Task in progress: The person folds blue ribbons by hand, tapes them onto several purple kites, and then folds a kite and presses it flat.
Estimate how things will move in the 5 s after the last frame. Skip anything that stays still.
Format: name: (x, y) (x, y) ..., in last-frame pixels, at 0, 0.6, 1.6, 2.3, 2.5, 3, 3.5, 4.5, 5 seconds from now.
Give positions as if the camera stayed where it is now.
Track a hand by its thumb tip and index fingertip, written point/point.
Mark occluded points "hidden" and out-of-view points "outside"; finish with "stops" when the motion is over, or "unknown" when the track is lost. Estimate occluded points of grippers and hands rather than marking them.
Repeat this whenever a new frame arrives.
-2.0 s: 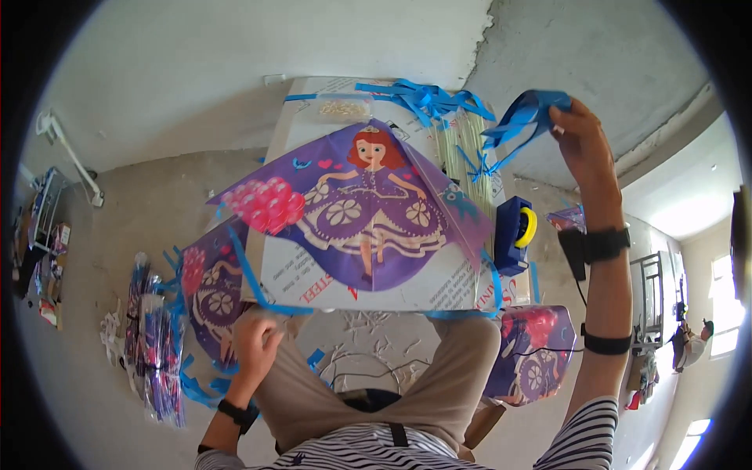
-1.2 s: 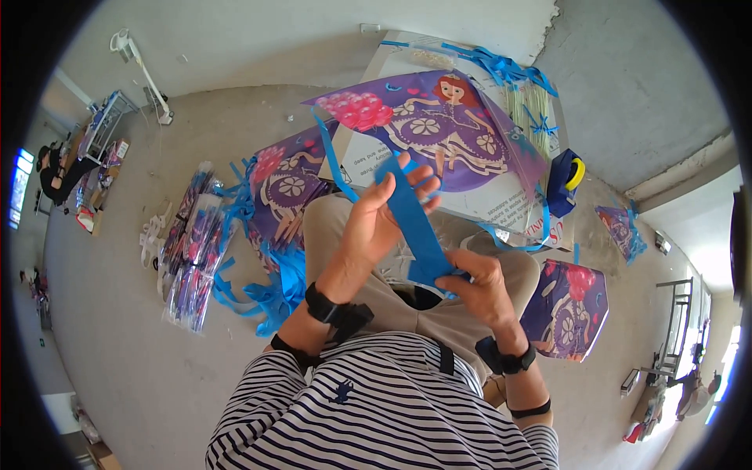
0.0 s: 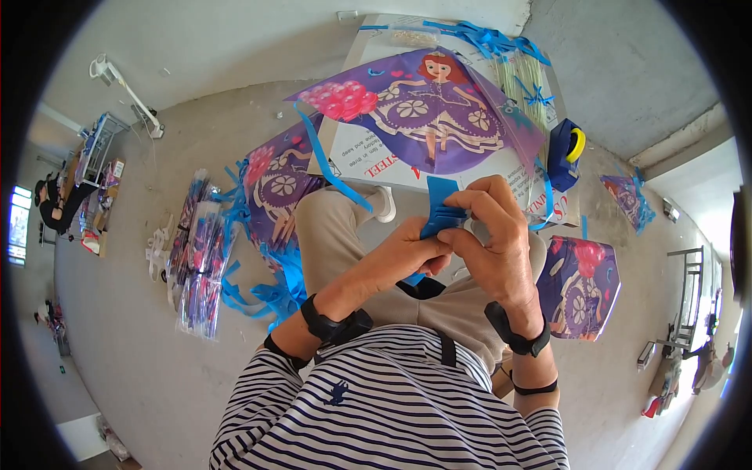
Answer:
bunch of blue ribbons: (442, 209) (436, 219) (435, 249) (556, 237) (551, 232) (537, 201) (571, 261) (505, 258) (505, 259)
doubled blue ribbon: hidden (470, 223) (527, 262) (581, 287) (568, 295) (556, 283) (568, 287) stops
left hand: (451, 241)/(445, 257) (455, 261)/(463, 253) (443, 281)/(442, 274) (544, 254)/(544, 244) (542, 247)/(539, 243) (545, 212)/(535, 223) (560, 270)/(556, 272) (544, 294)/(542, 295) (544, 296)/(542, 297)
right hand: (454, 236)/(456, 206) (470, 232)/(476, 216) (611, 257)/(615, 251) (627, 318)/(627, 319) (625, 319)/(625, 320) (611, 305)/(618, 304) (587, 285)/(599, 278) (595, 291)/(601, 287) (594, 288)/(596, 279)

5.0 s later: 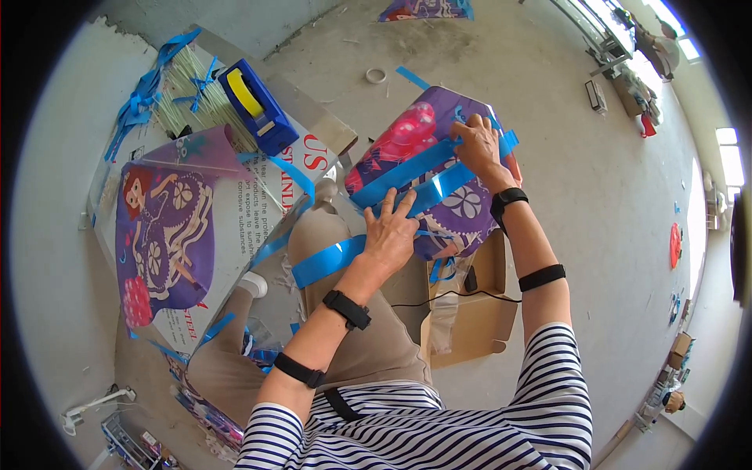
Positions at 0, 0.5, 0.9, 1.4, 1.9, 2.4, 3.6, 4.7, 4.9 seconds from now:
bunch of blue ribbons: (331, 260) (332, 260) (333, 259) (334, 259) (331, 221) (283, 324) (259, 369) (196, 383) (199, 369)
blue ribbon strip: hidden hidden hidden hidden (380, 232) (370, 237) (404, 344) (268, 405) (273, 390)
left hand: (410, 234)/(410, 234) (407, 236)/(408, 238) (410, 226)/(412, 229) (411, 228)/(415, 224) (324, 237)/(331, 225) (274, 363)/(278, 361) (283, 376)/(291, 371) (221, 384)/(223, 373) (209, 365)/(212, 360)
right hand: (463, 145)/(454, 135) (496, 129)/(499, 123) (530, 144)/(533, 146) (512, 131)/(517, 145) (419, 259)/(422, 260) (387, 251)/(386, 244) (419, 302)/(404, 284) (300, 410)/(293, 393) (336, 408)/(327, 395)

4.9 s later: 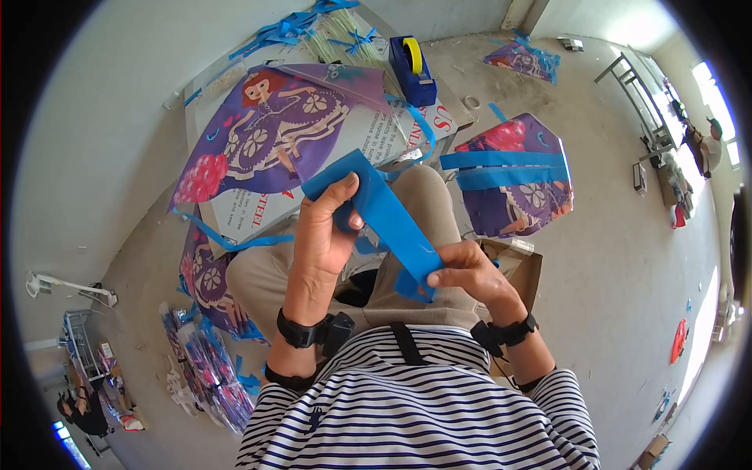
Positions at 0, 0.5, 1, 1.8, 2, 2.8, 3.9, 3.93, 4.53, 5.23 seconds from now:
bunch of blue ribbons: (329, 182) (336, 226) (315, 263) (329, 255) (328, 246) (290, 257) (246, 297) (242, 300) (266, 289) (215, 173)
blue ribbon strip: (396, 226) (496, 133) (537, 89) (518, 160) stops
blue ribbon strip: hidden hidden hidden hidden hidden (312, 218) (316, 230) (314, 232) (324, 218) (352, 238)
left hand: (350, 177)/(349, 180) (355, 224)/(361, 227) (323, 248)/(329, 248) (338, 242)/(343, 243) (328, 226)/(343, 233) (310, 261)/(317, 253) (241, 271)/(255, 269) (229, 274)/(243, 271) (277, 281)/(295, 277) (192, 123)/(204, 132)
right hand: (428, 282)/(417, 274) (536, 109)/(528, 115) (572, 128)/(568, 131) (555, 224)/(562, 230) (527, 211)/(529, 214) (308, 199)/(306, 200) (374, 143)/(372, 145) (389, 134)/(388, 136) (331, 168)/(352, 184) (359, 232)/(386, 238)

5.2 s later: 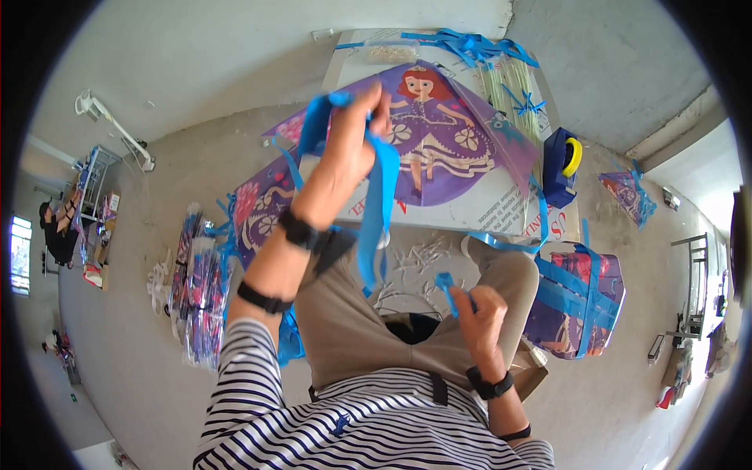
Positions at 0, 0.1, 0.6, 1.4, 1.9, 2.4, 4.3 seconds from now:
bunch of blue ribbons: (370, 153) (391, 104) (398, 53) (417, 114) stops
blue ribbon strip: (448, 291) (456, 286) (456, 278) (450, 257) (431, 291) (440, 301) (398, 279)
left hand: (376, 86)/(383, 104) (387, 14)/(394, 29) (396, 28)/(401, 42) (441, 252)/(444, 289) (419, 287)/(415, 292) unknown
right hand: (457, 290)/(476, 310) (450, 297)/(469, 314) (450, 288)/(467, 300) (445, 246)/(461, 264) (436, 253)/(455, 277) (455, 272)/(471, 297) (434, 268)/(460, 287)

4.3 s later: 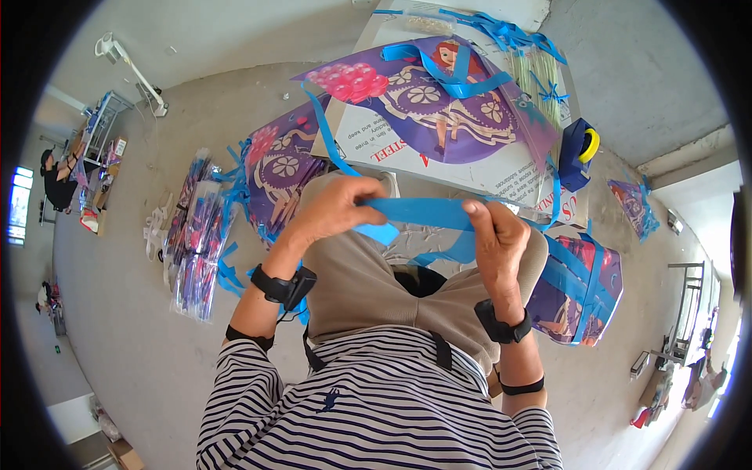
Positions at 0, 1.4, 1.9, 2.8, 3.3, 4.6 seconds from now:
blue ribbon strip: (425, 213) (425, 195) (433, 194) (428, 221) (426, 223) (437, 219)
left hand: (384, 224)/(380, 213) (422, 167)/(423, 149) (426, 190)/(435, 176) (429, 186)/(435, 167) (428, 185)/(434, 167) (420, 189)/(430, 169)
right hand: (464, 205)/(485, 230) (416, 200)/(414, 200) (422, 204)/(421, 201) (422, 206)/(418, 203) (422, 207)/(418, 203) (586, 174)/(583, 175)

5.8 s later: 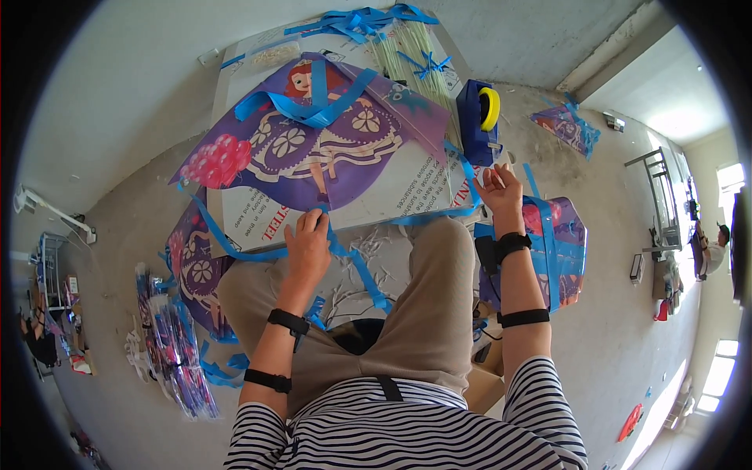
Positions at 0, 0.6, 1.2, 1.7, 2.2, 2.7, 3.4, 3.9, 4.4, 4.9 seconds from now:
blue ribbon strip: (356, 264) (355, 264) (354, 275) (351, 285) (350, 286) (348, 285) (349, 285) (349, 285) (361, 266) (365, 263)
piece of clear tape: (499, 164) (495, 155) (470, 144) (327, 199) (320, 209) (322, 208) (326, 201) stops
right hand: (503, 164)/(499, 164) (490, 155)/(486, 165) (473, 149)/(472, 155) (329, 187)/(329, 185) (323, 195)/(322, 192) (324, 195)/(324, 194) (320, 178)/(320, 169) (323, 195)/(330, 185) (509, 145)/(513, 148) (496, 136)/(497, 146)

